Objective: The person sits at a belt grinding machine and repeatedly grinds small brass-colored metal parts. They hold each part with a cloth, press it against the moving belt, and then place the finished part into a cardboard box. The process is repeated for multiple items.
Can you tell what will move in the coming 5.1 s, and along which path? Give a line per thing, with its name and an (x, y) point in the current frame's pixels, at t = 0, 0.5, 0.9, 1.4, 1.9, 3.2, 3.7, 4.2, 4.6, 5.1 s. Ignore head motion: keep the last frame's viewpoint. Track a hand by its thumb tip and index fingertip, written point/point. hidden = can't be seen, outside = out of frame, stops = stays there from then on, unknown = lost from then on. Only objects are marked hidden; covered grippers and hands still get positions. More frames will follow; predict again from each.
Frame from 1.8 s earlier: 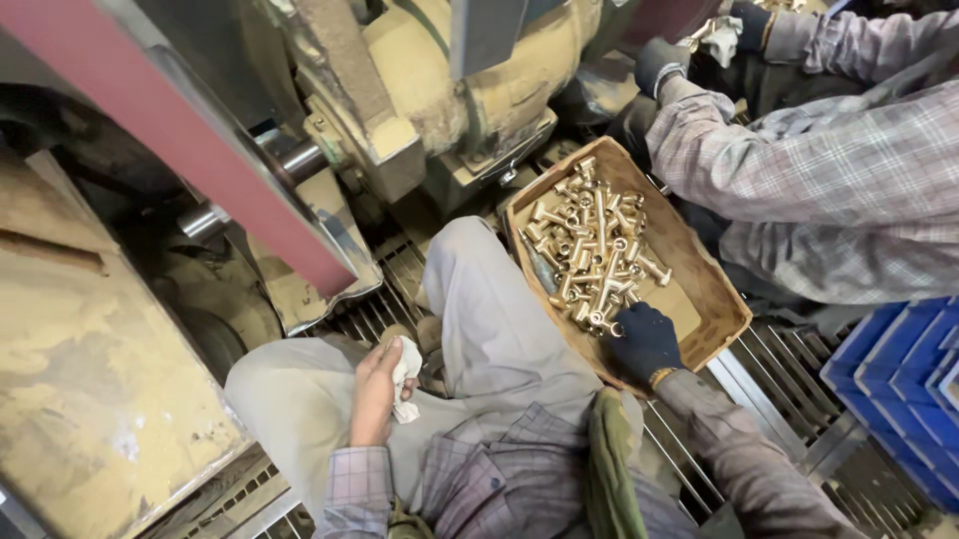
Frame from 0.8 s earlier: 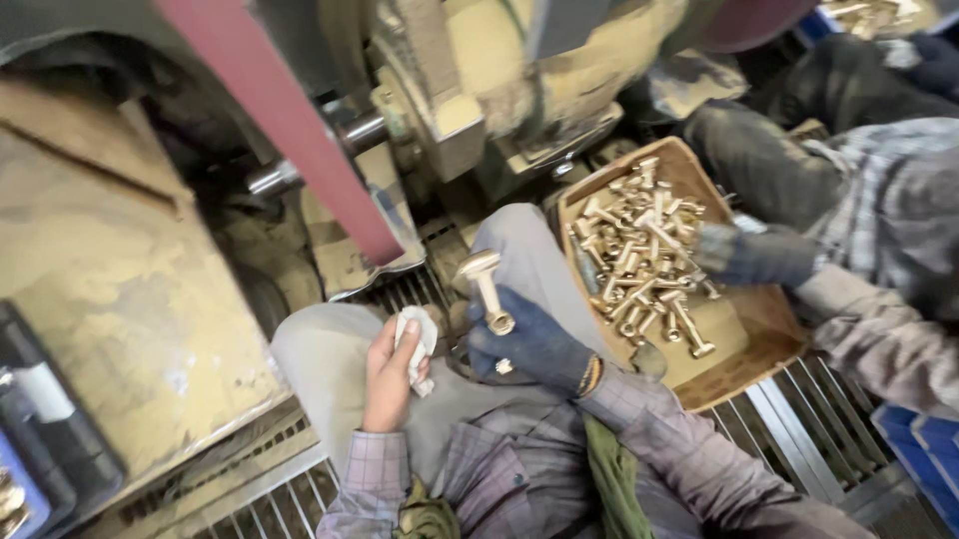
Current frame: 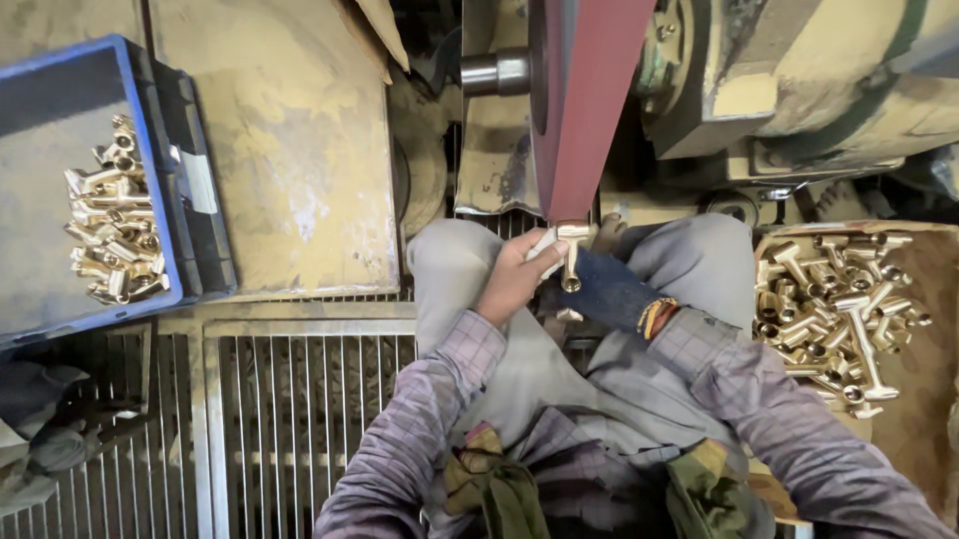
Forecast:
brass double-ended T fitting: (571, 279) (557, 251) (567, 283) (559, 249) (562, 280) (601, 346) (572, 277) (561, 247) (573, 265) (557, 248)
white cloth rag: (544, 249) (534, 290) (537, 261) (540, 295) (532, 250) (555, 310) (542, 252) (544, 295) (543, 242) (542, 292)
left hand: (564, 244)/(572, 244) (546, 242)/(556, 245) (558, 258)/(566, 259) (540, 233)/(549, 231) (550, 243)/(556, 251) (578, 323)/(577, 298) (564, 249)/(569, 249) (556, 239)/(563, 234) (560, 240)/(565, 245) (544, 234)/(551, 231)
right hand: (554, 297)/(554, 269) (540, 258)/(540, 280) (557, 301)/(553, 275) (553, 275)/(538, 265) (549, 292)/(554, 273) (566, 355)/(563, 328) (553, 293)/(554, 269) (549, 251)/(542, 266) (558, 284)/(559, 262) (547, 259)/(545, 254)

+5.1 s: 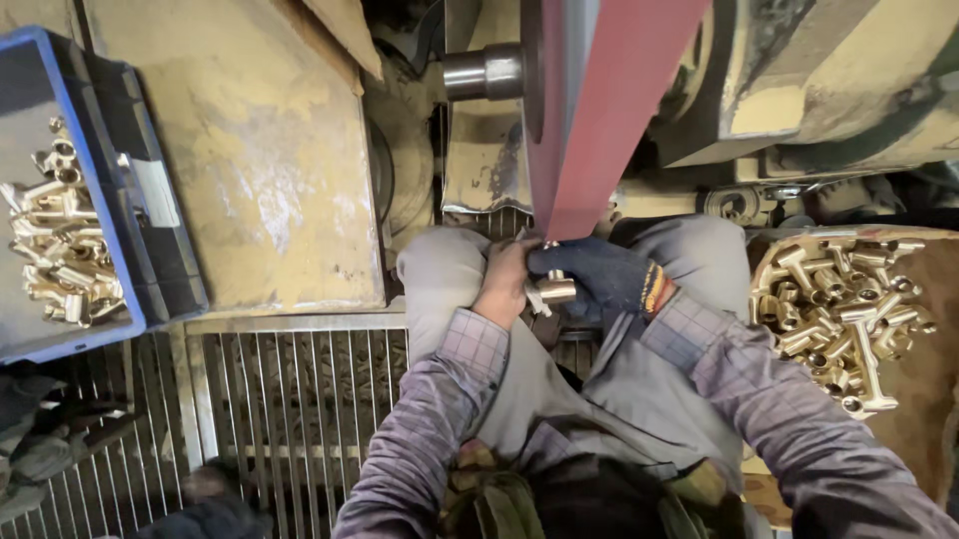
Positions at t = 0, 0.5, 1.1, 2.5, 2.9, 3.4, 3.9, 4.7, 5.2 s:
brass double-ended T fitting: (553, 258) (576, 298) (678, 397) (576, 263) (649, 340) (610, 268) (611, 206) (634, 216) (631, 209)
white cloth rag: (536, 299) (540, 275) (570, 357) (549, 282) (549, 335) (552, 282) (559, 281) (558, 301) (569, 295)
left hand: (539, 237)/(547, 234) (559, 276)/(563, 273) (603, 372)/(606, 361) (552, 240)/(567, 257) (554, 314)/(575, 305) (552, 243)/(572, 243) (557, 240)/(577, 240) (558, 262)/(582, 267) (567, 245)/(588, 251)
right hand: (542, 278)/(540, 268) (560, 325)/(558, 300) (713, 431)/(685, 351) (600, 221)/(559, 243) (653, 336)/(640, 308) (617, 247)/(610, 249) (619, 156)/(604, 178) (633, 197)/(634, 208) (631, 189)/(626, 198)

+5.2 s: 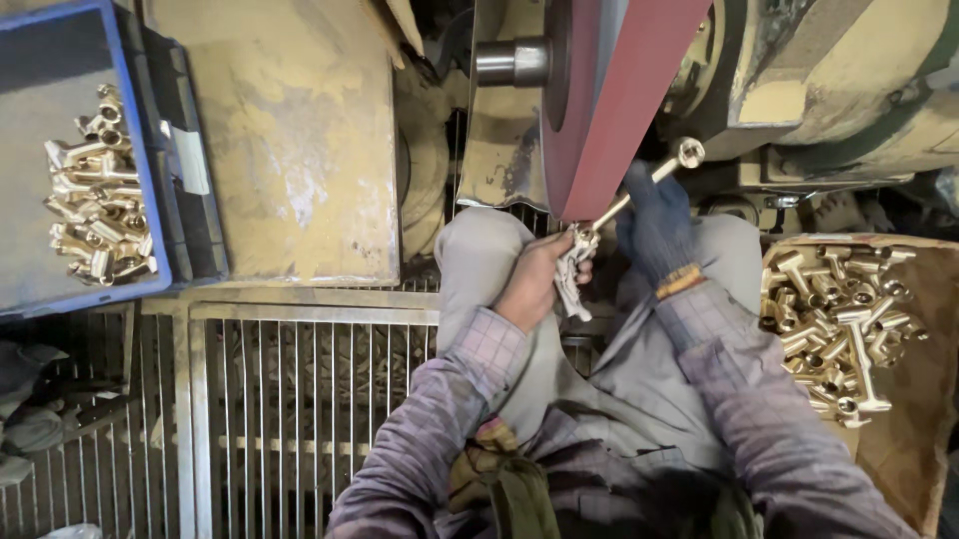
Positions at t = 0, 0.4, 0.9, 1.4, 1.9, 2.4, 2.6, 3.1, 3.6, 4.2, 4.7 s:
brass double-ended T fitting: (634, 195) (648, 367) (623, 194) (579, 224) (646, 310) (624, 250) (628, 218) (615, 252) (664, 312) (627, 181) (681, 257)
white cloth rag: (571, 277) (571, 331) (556, 283) (553, 265) (557, 312) (561, 264) (563, 262) (557, 267) (561, 333) (573, 267) (588, 312)
left hand: (570, 229)/(590, 235) (581, 306)/(595, 312) (572, 244)/(594, 241) (556, 220)/(573, 226) (560, 278)/(583, 277) (565, 227)/(585, 225) (563, 228)/(581, 226) (566, 230)/(582, 234) (570, 294)/(599, 292) (572, 226)/(589, 227) (579, 304)/(593, 276)
right hand: (636, 174)/(630, 184) (634, 385)/(623, 334) (631, 155)/(622, 177) (583, 179)/(571, 199) (675, 308)/(652, 300) (617, 238)/(616, 229) (616, 198)/(616, 194) (609, 252)/(626, 221) (673, 303)/(661, 285) (625, 154)/(617, 174) (705, 243)/(671, 233)

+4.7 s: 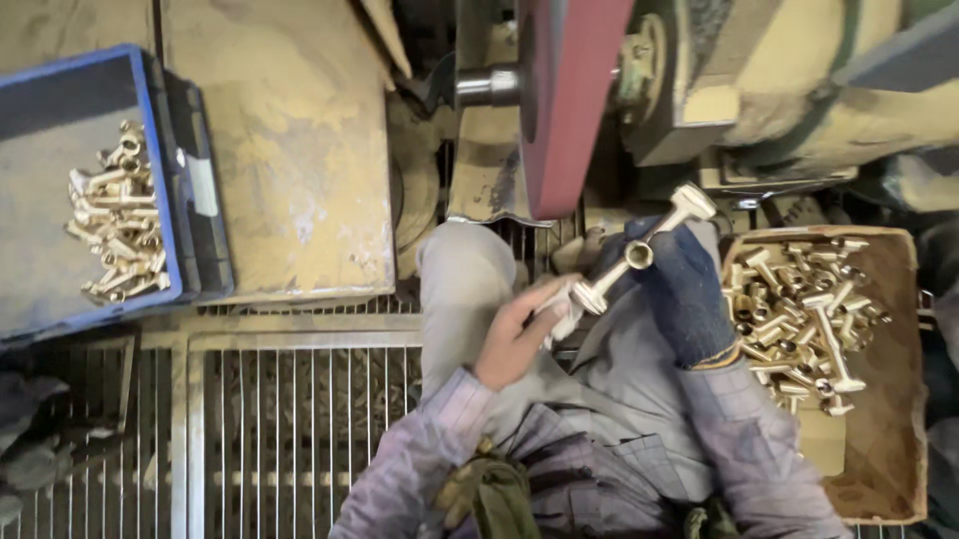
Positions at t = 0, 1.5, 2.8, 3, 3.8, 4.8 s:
brass double-ended T fitting: (640, 253) (542, 251) (549, 263) (551, 280) (551, 270) (552, 271)
white cloth rag: (562, 311) (528, 296) (528, 300) (522, 250) (523, 239) (527, 251)
left hand: (553, 303)/(565, 278) (531, 242)/(539, 242) (535, 246)/(544, 249) (539, 247)/(547, 240) (541, 232)/(550, 230) (548, 249)/(551, 253)
right hand: (657, 237)/(629, 233) (531, 248)/(529, 262) (537, 292)/(525, 276) (534, 294)/(541, 258) (533, 287)/(540, 263) (532, 288)/(534, 267)

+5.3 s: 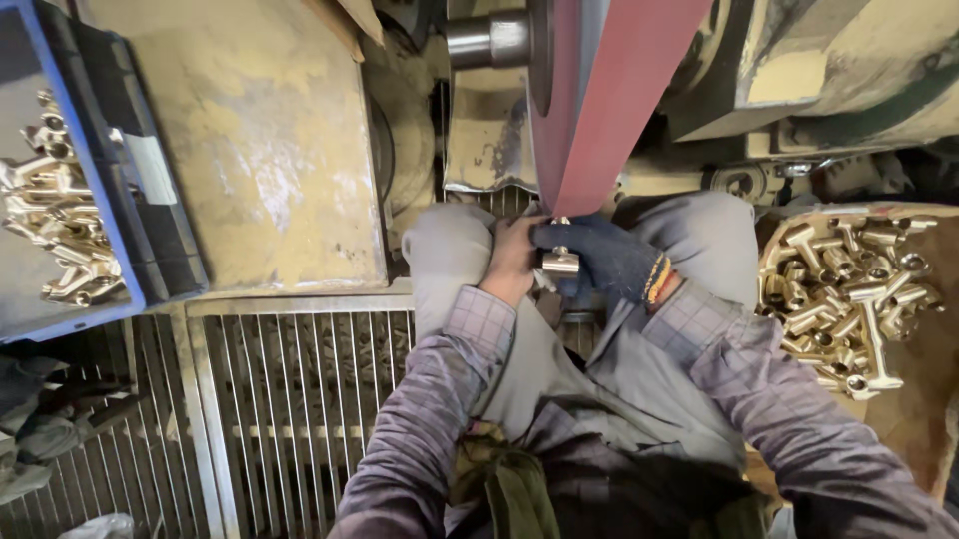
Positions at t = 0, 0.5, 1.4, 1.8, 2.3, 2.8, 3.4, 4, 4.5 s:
brass double-ended T fitting: (560, 235) (570, 252) (562, 261) (564, 255) (618, 397) (662, 300) (600, 224) (623, 263) (635, 261)
white cloth rag: (538, 269) (534, 227) (531, 226) (533, 217) (559, 351) (571, 344) (571, 272) (555, 305) (558, 268)
left hand: (548, 213)/(554, 209) (557, 226)/(563, 224) (548, 218)/(553, 220) (548, 214)/(557, 211) (582, 363)/(575, 343) (578, 314)/(601, 324) (577, 220)/(600, 227) (550, 271)/(573, 275) (563, 232)/(588, 229)
right hand: (548, 236)/(540, 246) (551, 279)/(556, 258) (543, 276)/(540, 265) (546, 272)/(546, 263) (625, 423)/(600, 373) (681, 273)/(649, 283) (607, 146)/(603, 162) (606, 278)/(612, 265) (631, 253)/(624, 247)

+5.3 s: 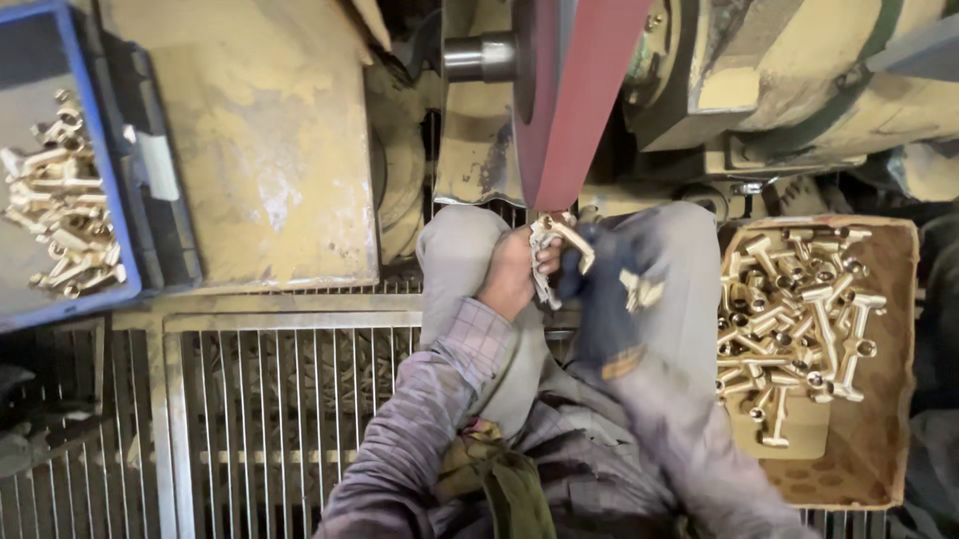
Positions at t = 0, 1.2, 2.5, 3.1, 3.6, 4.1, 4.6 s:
brass double-ended T fitting: (587, 256) (602, 242) (552, 220) (614, 312) (588, 199) (587, 242) (637, 246)
white cloth rag: (541, 260) (530, 275) (528, 263) (529, 308) (536, 251) (534, 257) (549, 303)
left hand: (543, 224)/(563, 224) (531, 242)/(552, 244) (530, 223)/(550, 225) (542, 263)/(559, 268) (535, 215)/(552, 214) (537, 218)/(555, 221) (550, 265)/(576, 259)
right hand: (609, 237)/(584, 248) (609, 241)/(601, 229) (562, 191)/(548, 210) (605, 306)/(600, 267) (583, 195)/(592, 165) (596, 235)/(598, 212) (638, 239)/(636, 234)

